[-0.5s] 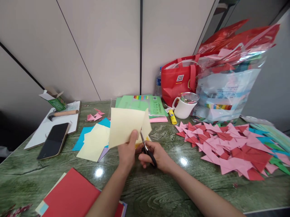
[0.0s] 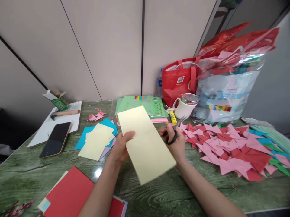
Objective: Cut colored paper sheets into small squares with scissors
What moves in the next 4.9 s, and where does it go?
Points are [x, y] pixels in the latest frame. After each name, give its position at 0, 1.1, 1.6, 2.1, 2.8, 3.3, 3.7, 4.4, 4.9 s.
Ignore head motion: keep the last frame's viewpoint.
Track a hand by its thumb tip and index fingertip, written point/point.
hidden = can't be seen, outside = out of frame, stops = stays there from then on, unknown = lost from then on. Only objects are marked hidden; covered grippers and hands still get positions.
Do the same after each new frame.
black-handled scissors: [174, 132] [166, 139] [149, 146] [146, 150] [146, 147] stops
pale yellow paper sheet: [144, 143] [144, 129] [120, 121] [128, 125] [131, 126] stops
left hand: [136, 132]/[139, 131] [150, 139]/[144, 130] [125, 124]/[123, 120] [133, 130]/[135, 130] stops
right hand: [168, 126]/[165, 126] [159, 130]/[161, 125] [142, 151]/[142, 145] [140, 155]/[138, 151] [141, 153]/[138, 148] [140, 154]/[138, 149] [139, 153]/[139, 149] [139, 152]/[141, 151] [140, 153]/[140, 148]

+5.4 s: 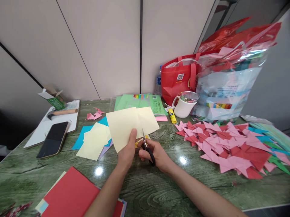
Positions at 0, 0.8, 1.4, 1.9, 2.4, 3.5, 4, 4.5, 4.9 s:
pale yellow paper sheet: [130, 127] [131, 127] [132, 127] [135, 128] [135, 128] [135, 128] [129, 128] [124, 127] [121, 127]
small pale yellow paper piece: hidden hidden hidden hidden hidden hidden hidden [153, 126] [161, 138]
right hand: [139, 153]/[139, 148] [139, 151]/[140, 150] [139, 152]/[138, 146] [140, 150]/[140, 146] [140, 151]/[140, 146] [140, 149]/[140, 147] [141, 147]/[140, 149] [139, 149]/[140, 149] [137, 158]/[139, 154]

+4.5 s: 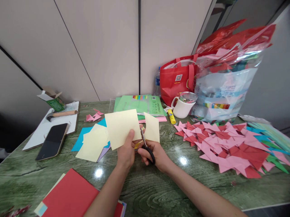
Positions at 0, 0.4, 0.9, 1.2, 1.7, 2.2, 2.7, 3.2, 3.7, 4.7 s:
black-handled scissors: [145, 146] [144, 150] [156, 144] [156, 138] [129, 122] [115, 136] [139, 141] [141, 140] [148, 138] [162, 133]
pale yellow paper sheet: [123, 128] [121, 128] [111, 130] [98, 135] [86, 144] stops
small pale yellow paper piece: [152, 127] [160, 139] [162, 135] [162, 132] [120, 120] [99, 138] stops
creased pale yellow paper sheet: hidden [131, 139] [131, 139] [131, 139] [131, 139] [131, 139] [131, 139] [131, 139] [133, 139] [142, 128]
left hand: [135, 130]/[137, 126] [131, 130]/[133, 126] [124, 129]/[121, 125] [109, 128]/[106, 128] [90, 125]/[90, 124] [70, 132]/[58, 131] [69, 131]/[55, 130] [105, 120]/[104, 114] [122, 130]/[120, 125] [144, 142]/[144, 132]
right hand: [139, 150]/[139, 150] [137, 159]/[139, 155] [156, 143]/[154, 137] [161, 139]/[159, 137] [131, 123]/[128, 121] [109, 141]/[110, 135] [137, 146]/[135, 139] [140, 146]/[138, 142] [142, 141]/[143, 138] [152, 132]/[156, 130]

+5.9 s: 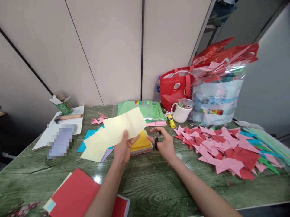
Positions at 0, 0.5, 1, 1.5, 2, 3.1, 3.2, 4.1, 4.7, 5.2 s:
black-handled scissors: [157, 138] [141, 153] [142, 149] stops
creased pale yellow paper sheet: [125, 126] [121, 126] [128, 128] [128, 130] stops
left hand: [128, 130]/[122, 123] [128, 130]/[120, 124] [131, 134]/[127, 130] [132, 135]/[127, 131] [131, 134]/[129, 130] stops
right hand: [150, 136]/[153, 131] [138, 164]/[136, 157] [137, 157]/[137, 153] stops

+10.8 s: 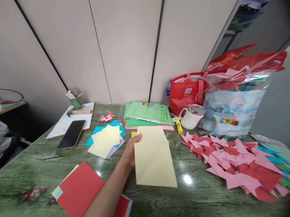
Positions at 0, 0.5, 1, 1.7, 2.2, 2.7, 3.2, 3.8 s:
black-handled scissors: hidden hidden [175, 140] [175, 140] [150, 153] [153, 152] stops
creased pale yellow paper sheet: [154, 155] [150, 145] [147, 136] [145, 130] [136, 127] [141, 131] stops

